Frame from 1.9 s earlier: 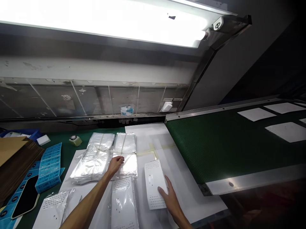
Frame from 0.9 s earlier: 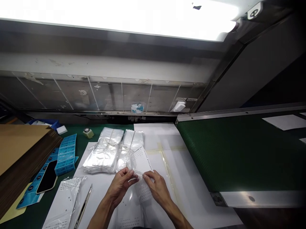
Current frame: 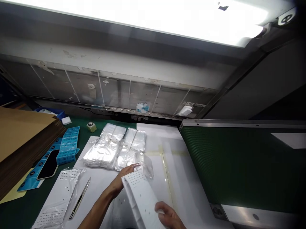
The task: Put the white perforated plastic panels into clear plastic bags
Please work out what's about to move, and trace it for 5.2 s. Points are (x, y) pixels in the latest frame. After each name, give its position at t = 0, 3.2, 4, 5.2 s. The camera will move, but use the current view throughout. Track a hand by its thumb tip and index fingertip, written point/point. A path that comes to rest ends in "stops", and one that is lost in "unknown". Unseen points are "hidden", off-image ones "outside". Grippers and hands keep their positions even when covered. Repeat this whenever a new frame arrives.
white perforated plastic panel pair: (142, 200) (124, 200) (126, 199) (128, 198)
clear plastic bag: (141, 167) (125, 197) (126, 197) (128, 196)
right hand: (162, 212)/(157, 209) (131, 203)/(137, 190) (133, 198)/(139, 185) (135, 197)/(140, 184)

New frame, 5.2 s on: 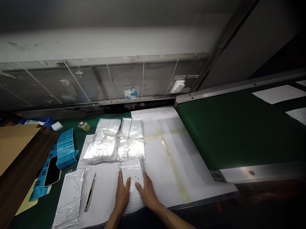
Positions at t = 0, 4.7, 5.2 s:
white perforated plastic panel pair: (132, 184) (128, 190) (128, 190)
clear plastic bag: (132, 183) (125, 191) (125, 191)
white perforated plastic panel pair: hidden (136, 178) (172, 171)
left hand: (127, 177)/(120, 170) (124, 171)/(129, 165) (131, 148)/(133, 148)

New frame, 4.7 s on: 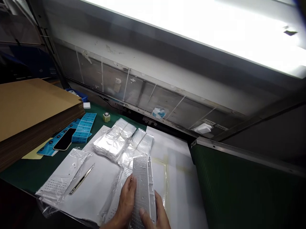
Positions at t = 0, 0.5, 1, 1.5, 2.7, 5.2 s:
white perforated plastic panel pair: (143, 191) (172, 207) (168, 213) (160, 198) (153, 176) outside
clear plastic bag: hidden (139, 155) (138, 156) (140, 155) (144, 172) (160, 227)
left hand: (137, 178)/(138, 174) (141, 160)/(141, 160) (142, 165)/(140, 163) (143, 156)/(142, 151) (147, 176)/(149, 181) (154, 227)/(157, 223)

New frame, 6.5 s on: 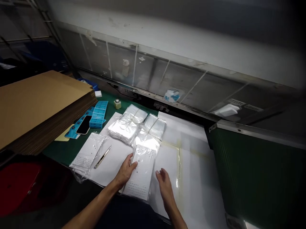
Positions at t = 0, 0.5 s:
stack of bagged white panels: (137, 177) (145, 179)
right hand: (160, 171)/(162, 168) (156, 169)/(155, 168)

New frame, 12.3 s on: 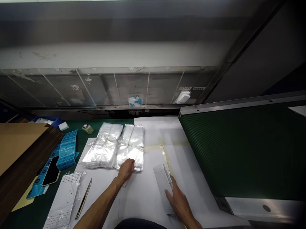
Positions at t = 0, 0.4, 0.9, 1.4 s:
left hand: (133, 163)/(134, 164) (131, 159)/(133, 159) (138, 168)/(137, 166) (130, 162)/(132, 162)
right hand: (168, 189)/(172, 176) (167, 184)/(165, 176) (159, 179)/(156, 175) (163, 184)/(160, 180)

